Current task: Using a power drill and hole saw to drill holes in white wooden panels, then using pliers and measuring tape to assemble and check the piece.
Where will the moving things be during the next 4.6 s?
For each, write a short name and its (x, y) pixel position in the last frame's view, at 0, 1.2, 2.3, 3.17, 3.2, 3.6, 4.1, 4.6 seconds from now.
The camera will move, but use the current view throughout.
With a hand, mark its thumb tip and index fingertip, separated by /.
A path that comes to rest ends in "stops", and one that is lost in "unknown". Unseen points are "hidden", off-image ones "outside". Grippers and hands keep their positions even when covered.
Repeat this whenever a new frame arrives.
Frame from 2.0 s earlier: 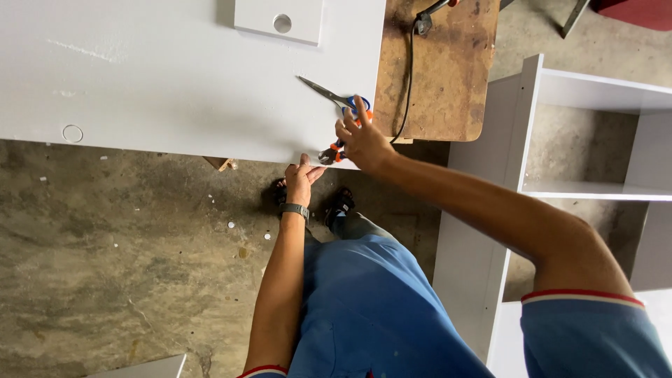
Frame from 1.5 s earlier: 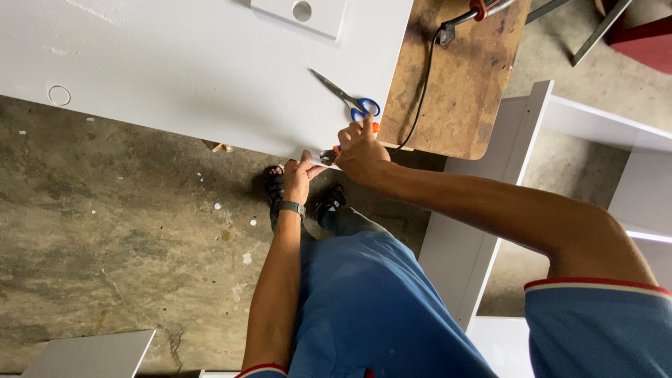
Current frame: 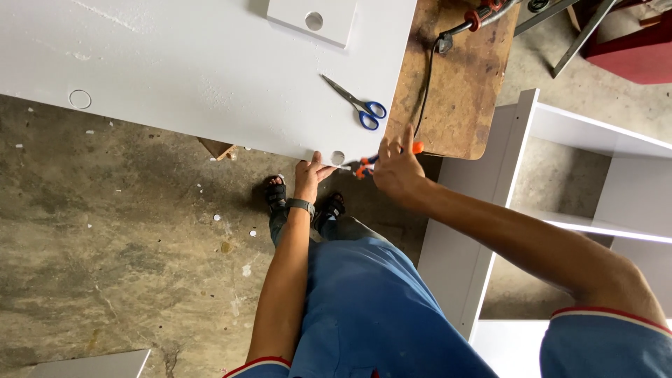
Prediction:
orange and blue pliers: (372, 163) (363, 153) (358, 146) (364, 156) (363, 157) (371, 155) (356, 145) (352, 149)
left hand: (317, 152)/(330, 159) (319, 159)/(313, 171) (315, 148)/(316, 165) (312, 147)/(326, 158) (311, 146)/(326, 157) (304, 145)/(314, 158) (307, 147)/(315, 158) (311, 150)/(320, 159)
right hand: (396, 183)/(395, 174) (373, 157)/(372, 147) (376, 150)/(369, 136) (382, 165)/(373, 149) (382, 172)/(373, 152) (382, 177)/(386, 163) (371, 165)/(368, 145) (367, 151)/(370, 147)

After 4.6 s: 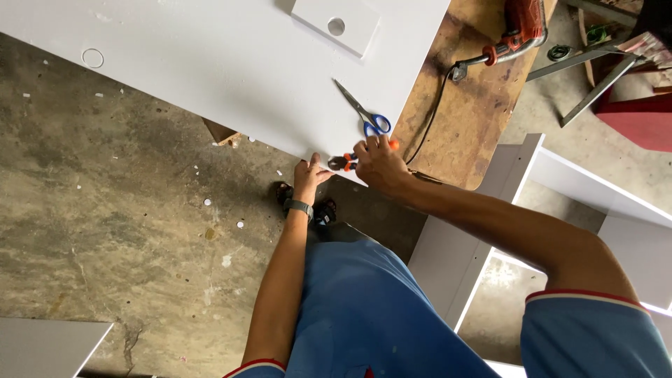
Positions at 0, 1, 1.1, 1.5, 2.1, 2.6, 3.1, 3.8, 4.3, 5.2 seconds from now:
orange and blue pliers: (356, 159) (412, 61) (402, 52) (377, 23) (383, 5) (371, 120) (327, 149) (332, 141) (343, 169) (313, 67)
left hand: (316, 153)/(323, 165) (316, 167)/(315, 177) (316, 178)/(319, 188) (309, 174)/(316, 181) (310, 157)/(314, 165) (297, 134)/(309, 140) (306, 136)/(313, 149) (308, 140)/(317, 146) (313, 133)/(320, 148) (278, 134)/(280, 142)
right hand: (370, 163)/(374, 160) (393, 97)/(405, 80) (386, 89)/(397, 67) (363, 61)/(379, 29) (385, 44)/(384, 47) (406, 134)/(383, 132) (356, 150)/(351, 148) (347, 152)/(348, 132) (333, 172)/(335, 163) (299, 104)/(311, 86)

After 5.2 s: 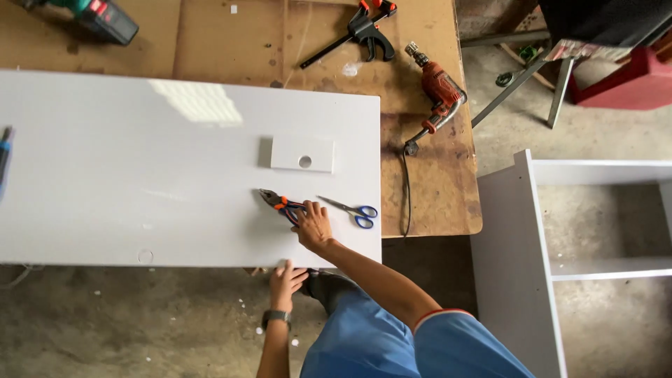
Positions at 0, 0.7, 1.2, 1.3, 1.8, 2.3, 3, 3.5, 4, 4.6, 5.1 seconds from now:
orange and blue pliers: (287, 207) (280, 191) stops
blue-handled scissors: (351, 210) (354, 216) (193, 257) (180, 277) (182, 276) (184, 276) (206, 275) (203, 267) (203, 267) (205, 268) (209, 275)
left hand: (286, 261)/(292, 264) (131, 271)/(144, 274) (156, 265)/(176, 267) (162, 261)/(185, 264) (175, 256)/(196, 263) (173, 261)/(193, 275) (191, 269)/(195, 251) (188, 266)/(191, 247) (188, 269)/(189, 247) (187, 267)/(191, 249) (200, 257)/(201, 254)
right hand: (294, 229)/(298, 210) (360, 219)/(371, 220) (203, 263)/(209, 245) (191, 284)/(197, 262) (187, 281)/(191, 289) (209, 283)/(211, 290) (211, 280)/(214, 272) (213, 277)/(217, 275) (201, 276)/(207, 279) (198, 271)/(208, 277) (203, 280)/(208, 287)

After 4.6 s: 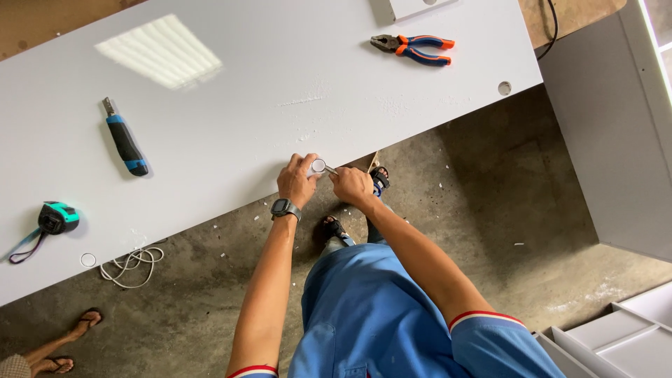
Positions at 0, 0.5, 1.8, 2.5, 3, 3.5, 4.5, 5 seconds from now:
blue-handled scissors: (335, 172) (338, 178) (346, 126) (346, 126) (346, 126) (346, 126) hidden hidden
green and black tape measure: (59, 218) (59, 218) (59, 218) (59, 218) (179, 188) (251, 169) outside (584, 58)
small white cut-out disc: (318, 166) hidden (324, 173) (226, 98) (226, 98) (226, 98) hidden hidden
left hand: (319, 176)/(317, 158) (322, 165)/(321, 162) (320, 199)/(309, 188) (152, 160)/(139, 151) (187, 167)/(184, 154) (246, 198)/(250, 186) outside outside
right hand: (331, 177)/(339, 180) (337, 183)/(341, 188) (406, 120)/(399, 102) (399, 126)/(396, 109) (395, 209)/(395, 194) (363, 164)/(352, 153) (552, 178)/(544, 188) (527, 78)/(520, 84)

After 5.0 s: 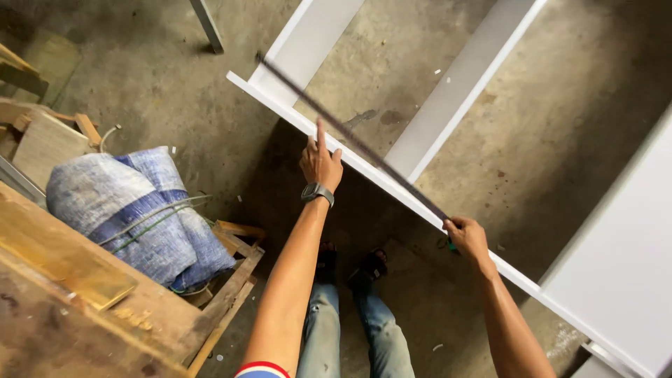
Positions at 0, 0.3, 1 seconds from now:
green and black tape measure: (454, 240) (449, 193) (428, 171)
left hand: (340, 150)/(311, 123) (314, 114)/(301, 104) (283, 103)/(278, 90)
right hand: (446, 220)/(446, 226) (424, 179)/(423, 185) (405, 164)/(407, 165)

